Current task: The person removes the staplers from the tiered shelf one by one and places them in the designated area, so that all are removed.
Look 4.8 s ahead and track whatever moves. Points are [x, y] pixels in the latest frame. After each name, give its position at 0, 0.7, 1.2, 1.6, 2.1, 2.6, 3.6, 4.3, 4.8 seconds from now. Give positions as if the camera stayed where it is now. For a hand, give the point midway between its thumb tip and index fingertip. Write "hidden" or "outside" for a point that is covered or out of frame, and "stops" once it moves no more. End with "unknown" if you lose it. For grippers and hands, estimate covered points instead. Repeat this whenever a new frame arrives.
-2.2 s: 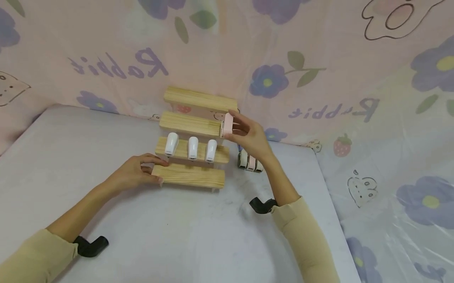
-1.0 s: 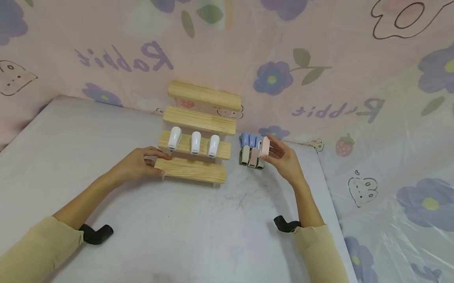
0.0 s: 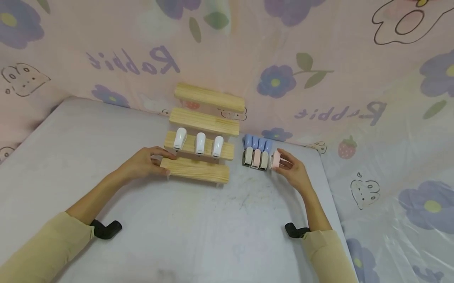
white mini stapler: [217, 147] [217, 147] [217, 147] [217, 147] [217, 147] [217, 147] [217, 146] [221, 148] [232, 152]
right hand: [279, 159] [274, 162] [276, 159] [275, 153] [261, 150] [247, 149] [219, 146] [222, 148] [235, 151]

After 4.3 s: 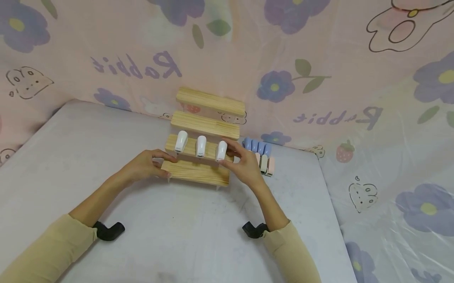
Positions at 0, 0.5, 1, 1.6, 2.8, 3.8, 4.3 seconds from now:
white mini stapler: [221, 151] [233, 155] [245, 160] [251, 167] [250, 179] stops
right hand: [222, 151] [235, 154] [248, 160] [254, 167] [253, 179] [256, 164] [245, 156]

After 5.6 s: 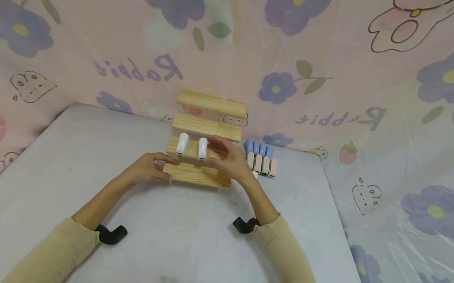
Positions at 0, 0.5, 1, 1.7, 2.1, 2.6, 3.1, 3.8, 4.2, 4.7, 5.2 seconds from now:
white mini stapler: [202, 148] [202, 149] [205, 149] [224, 152] [234, 154] [247, 158] [257, 166] [263, 177] [263, 180] stops
right hand: [208, 148] [201, 148] [205, 149] [225, 152] [236, 154] [249, 158] [260, 166] [266, 177] [265, 181] stops

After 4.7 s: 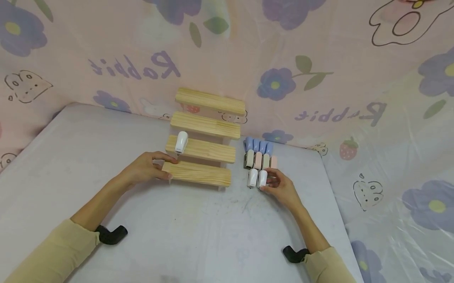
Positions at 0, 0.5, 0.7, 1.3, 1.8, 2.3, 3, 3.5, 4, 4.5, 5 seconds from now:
right hand: [265, 180] [266, 180] [270, 176] [262, 162] [247, 156] [232, 151] [210, 148] [194, 145] [181, 141] [180, 141] [184, 140]

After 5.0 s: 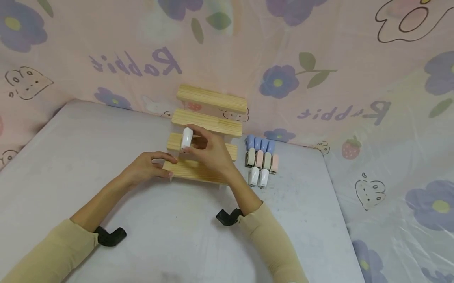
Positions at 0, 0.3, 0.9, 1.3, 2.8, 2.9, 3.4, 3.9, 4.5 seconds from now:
white mini stapler: [187, 138] [194, 140] [212, 144] [221, 146] [256, 162] [259, 162] [269, 168] [274, 174] [272, 178]
right hand: [186, 137] [194, 138] [214, 142] [223, 145] [260, 162] [262, 163] [272, 168] [277, 174] [276, 178]

